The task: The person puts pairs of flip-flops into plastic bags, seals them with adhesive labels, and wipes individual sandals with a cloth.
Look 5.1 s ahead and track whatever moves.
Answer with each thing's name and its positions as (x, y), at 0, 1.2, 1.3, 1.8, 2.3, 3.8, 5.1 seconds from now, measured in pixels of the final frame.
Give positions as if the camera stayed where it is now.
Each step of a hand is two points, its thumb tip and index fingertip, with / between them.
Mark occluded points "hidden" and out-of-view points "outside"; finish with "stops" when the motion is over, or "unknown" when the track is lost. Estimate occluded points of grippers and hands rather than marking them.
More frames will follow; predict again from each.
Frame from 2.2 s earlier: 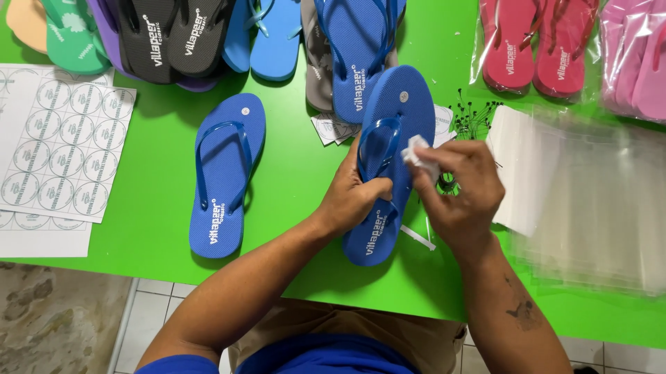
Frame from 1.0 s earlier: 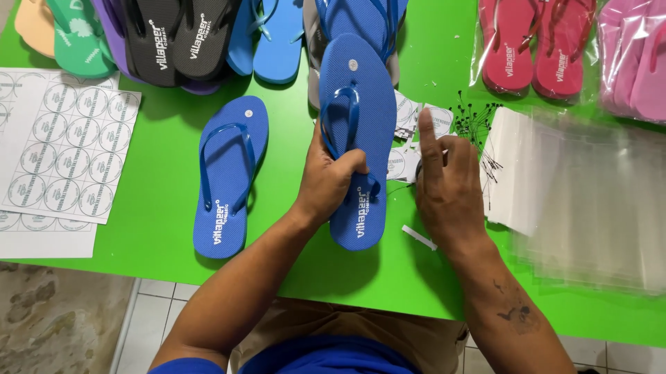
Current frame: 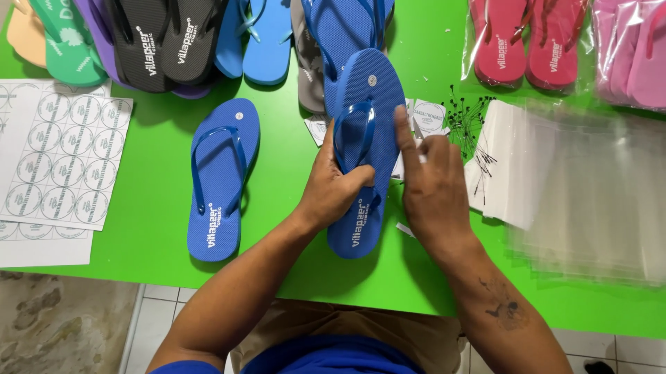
blue flip-flop (right foot): (364, 152) (384, 171) (385, 170) (390, 175) (402, 198) (305, 118) (365, 144)
crumpled white cloth: (424, 156) (436, 134) (458, 117) (448, 124) (464, 119) (381, 164) (411, 147)
left hand: (372, 178)/(374, 129) (386, 192)/(398, 138) (387, 190)/(400, 135) (394, 197)/(403, 143) (412, 193)/(420, 153) (285, 107)/(277, 85) (361, 127)/(359, 98)
right hand: (425, 162)/(399, 115) (432, 133)/(442, 116) (455, 124)/(472, 103) (450, 130)/(461, 108) (473, 114)/(461, 103) (385, 169)/(371, 159) (407, 151)/(415, 148)

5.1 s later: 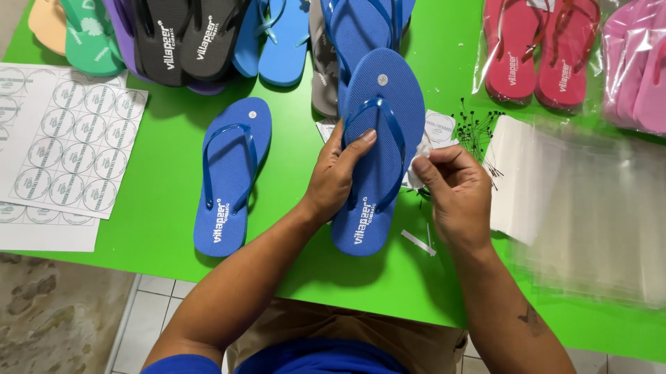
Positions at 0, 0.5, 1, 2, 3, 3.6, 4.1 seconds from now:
blue flip-flop (right foot): (377, 151) (322, 124) (330, 124) (390, 183) (383, 210) (386, 201) (384, 203)
crumpled white cloth: (421, 156) (385, 173) (400, 165) (482, 122) (432, 150) (466, 126) (446, 140)
left hand: (374, 134)/(373, 105) (309, 111)/(303, 93) (273, 101)/(302, 80) (386, 151)/(408, 146) (407, 179)/(425, 185) (393, 164)/(413, 188) (410, 197)/(421, 170)
right hand: (418, 160)/(425, 158) (384, 185)/(392, 183) (394, 180)/(401, 172) (479, 134)/(496, 120) (439, 151)/(441, 135) (465, 132)/(478, 112) (442, 145)/(452, 124)

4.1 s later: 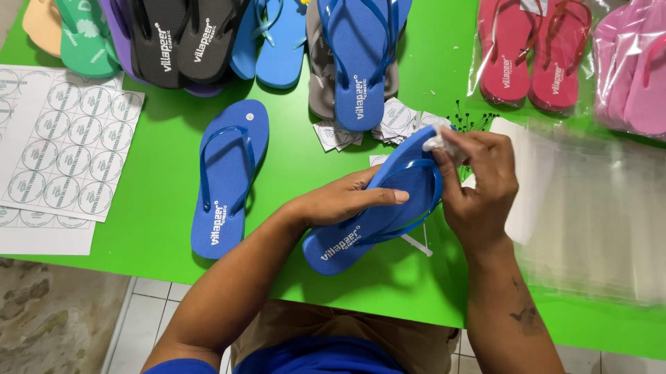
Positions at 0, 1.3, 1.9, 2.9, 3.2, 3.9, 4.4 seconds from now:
blue flip-flop (right foot): (382, 205) (393, 183) (349, 127) (330, 126) (344, 130) (377, 156) (401, 196)
crumpled white cloth: (442, 142) (462, 135) (391, 176) (378, 185) (409, 164) (469, 141) hidden
left hand: (408, 199)/(418, 172) (395, 178)/(407, 157) (343, 123)/(344, 109) (327, 121)/(321, 107) (339, 124)/(337, 111) (374, 155)/(372, 119) (402, 176)/(401, 132)
right hand: (439, 147)/(449, 127) (464, 138)/(460, 134) (387, 177)/(387, 177) (376, 190)/(386, 181) (407, 168)/(417, 161) (463, 138)/(478, 138) (436, 150)/(422, 160)

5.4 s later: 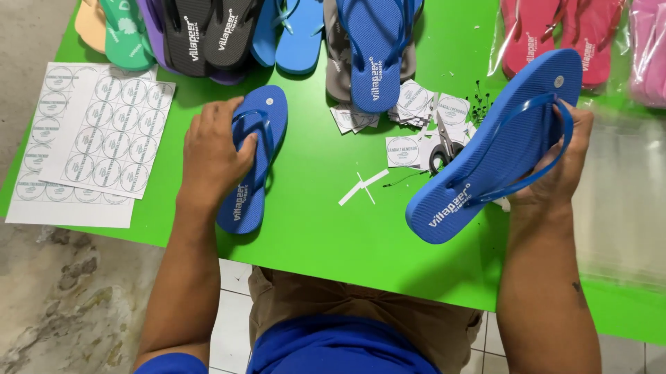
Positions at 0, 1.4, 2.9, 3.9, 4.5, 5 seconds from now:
blue flip-flop (right foot): (499, 145) (389, 201) (392, 191) (374, 172) (332, 129) (332, 129)
blue flip-flop (left foot): (253, 159) (335, 192) (334, 183) (323, 186) (283, 187) (283, 187)
left hand: (253, 135)/(240, 100) (367, 182)/(351, 148) (376, 195)/(358, 148) (341, 173)/(328, 176) (310, 177)/(296, 183) (357, 184)/(324, 179)
right hand: (562, 102)/(549, 112) (386, 162)/(405, 137) (546, 109)/(525, 107) (473, 133)/(467, 135) (403, 174)/(406, 171) (488, 120)/(514, 106)

